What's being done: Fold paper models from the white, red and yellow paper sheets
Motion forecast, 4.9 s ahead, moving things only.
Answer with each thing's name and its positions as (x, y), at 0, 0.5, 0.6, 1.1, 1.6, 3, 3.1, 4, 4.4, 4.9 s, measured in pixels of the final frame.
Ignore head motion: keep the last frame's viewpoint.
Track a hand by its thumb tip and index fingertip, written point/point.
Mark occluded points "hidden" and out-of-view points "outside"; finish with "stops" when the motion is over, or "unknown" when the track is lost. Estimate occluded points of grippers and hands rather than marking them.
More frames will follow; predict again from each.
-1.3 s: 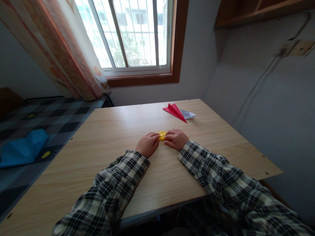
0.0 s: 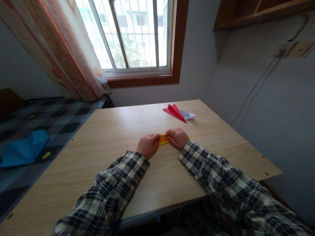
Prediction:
left hand: (159, 139)/(162, 138) (160, 137)/(161, 137) (161, 138)/(162, 139) (156, 137)/(153, 142) (164, 144)/(168, 145) (158, 141)/(162, 138) (160, 143)/(163, 140) (158, 141)/(161, 139) (158, 140)/(164, 141) (158, 140)/(164, 141)
right hand: (166, 136)/(166, 136) (165, 135)/(168, 135) (165, 135)/(168, 136) (165, 136)/(169, 138) (165, 135)/(169, 137) (169, 143)/(166, 139) (169, 143)/(166, 140) (170, 139)/(170, 140) (172, 139)/(169, 139) (167, 138)/(168, 137)

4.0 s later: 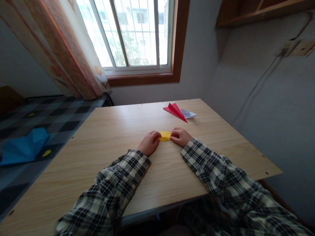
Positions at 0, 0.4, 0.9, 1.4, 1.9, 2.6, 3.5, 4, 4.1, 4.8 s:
right hand: (170, 138)/(171, 139) (172, 138)/(169, 138) (167, 137)/(169, 136) (171, 138)/(168, 137) (165, 133)/(165, 131) (165, 134)/(164, 131) (168, 136)/(165, 136) (168, 139)/(165, 138) (168, 139)/(165, 138) (165, 138)/(163, 137)

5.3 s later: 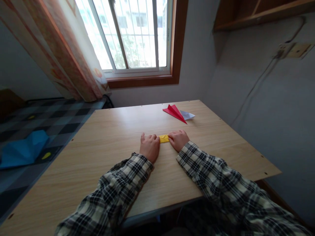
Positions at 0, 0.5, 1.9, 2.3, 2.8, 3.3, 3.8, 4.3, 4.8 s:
yellow folded paper: (164, 138) (163, 139) (162, 138) (163, 139) (162, 138) (162, 139) (163, 138) (163, 137) (165, 127)
left hand: (158, 141)/(160, 141) (159, 142)/(162, 139) (160, 134)/(162, 133) (162, 135)/(162, 137) (161, 136)/(161, 136) (161, 137)/(162, 135) (161, 137)/(163, 138) (160, 134)/(161, 130) (160, 131)/(158, 127)
right hand: (169, 138)/(167, 138) (166, 142)/(163, 142) (163, 136)/(164, 136) (163, 135)/(164, 136) (163, 135)/(162, 135) (162, 137)/(162, 136) (165, 136)/(163, 136) (165, 134)/(165, 135) (167, 127)/(166, 128)

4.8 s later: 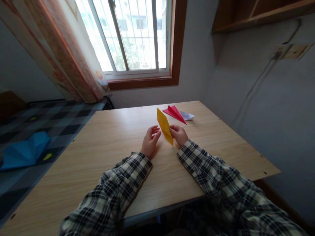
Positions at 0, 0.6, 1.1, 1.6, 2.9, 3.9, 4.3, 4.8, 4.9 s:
yellow folded paper: (165, 127) (163, 135) (162, 133) (158, 130) (157, 129) (164, 135) (166, 134) (161, 131) (161, 130)
left hand: (160, 132)/(158, 127) (162, 133)/(162, 134) (162, 134)/(162, 134) (162, 136)/(163, 135) (159, 132)/(160, 131) (164, 135)/(163, 136) (167, 138)/(165, 136) (163, 135)/(161, 133) (163, 134)/(161, 132)
right hand: (167, 127)/(166, 128) (163, 132)/(164, 131) (163, 133)/(165, 133) (162, 136)/(163, 134) (162, 137)/(157, 132) (164, 131)/(163, 133) (166, 130)/(165, 132) (163, 132)/(163, 138) (163, 133)/(162, 139)

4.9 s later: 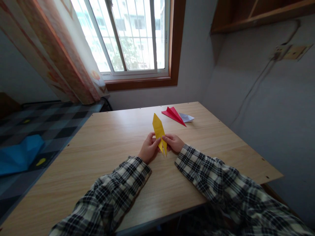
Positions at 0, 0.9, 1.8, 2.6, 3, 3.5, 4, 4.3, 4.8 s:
yellow folded paper: (160, 134) (157, 130) (154, 128) (160, 135) (162, 137) (164, 142) (165, 147) (165, 151) (166, 148)
left hand: (162, 138)/(160, 136) (162, 138)/(159, 135) (157, 134)/(159, 136) (161, 138)/(164, 141) (162, 139)/(165, 141) (164, 140)/(167, 145) (166, 144)/(168, 147) (168, 146)/(169, 150) (168, 147)/(171, 149)
right hand: (162, 136)/(161, 142) (161, 138)/(161, 143) (160, 141)/(163, 146) (163, 138)/(162, 142) (163, 137)/(161, 141) (163, 138)/(162, 142) (163, 138)/(164, 142) (166, 133)/(167, 140) (171, 128)/(170, 137)

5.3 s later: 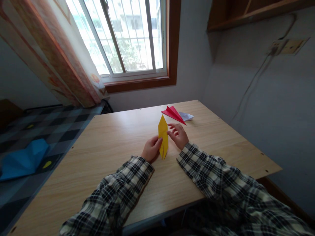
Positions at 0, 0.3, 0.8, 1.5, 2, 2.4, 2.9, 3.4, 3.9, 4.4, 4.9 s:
yellow folded paper: (163, 136) (163, 137) (164, 137) (164, 137) (163, 137) (162, 138) (162, 137) (161, 137) (162, 137) (163, 136) (168, 128)
left hand: (164, 139)/(166, 140) (164, 139)/(165, 141) (165, 139)/(166, 141) (165, 141)/(166, 138) (165, 140)/(165, 137) (162, 139)/(164, 136) (160, 135)/(164, 137) (161, 137)/(164, 136) (162, 138)/(162, 138) (162, 138)/(163, 137) (157, 134)/(157, 137)
right hand: (167, 131)/(168, 125) (167, 132)/(168, 126) (167, 131)/(167, 127) (166, 133)/(167, 131) (165, 136)/(164, 134) (166, 136)/(163, 136) (168, 137)/(162, 137) (167, 134)/(165, 132) (164, 135)/(166, 138) (164, 134)/(165, 134) (170, 128)/(170, 128)

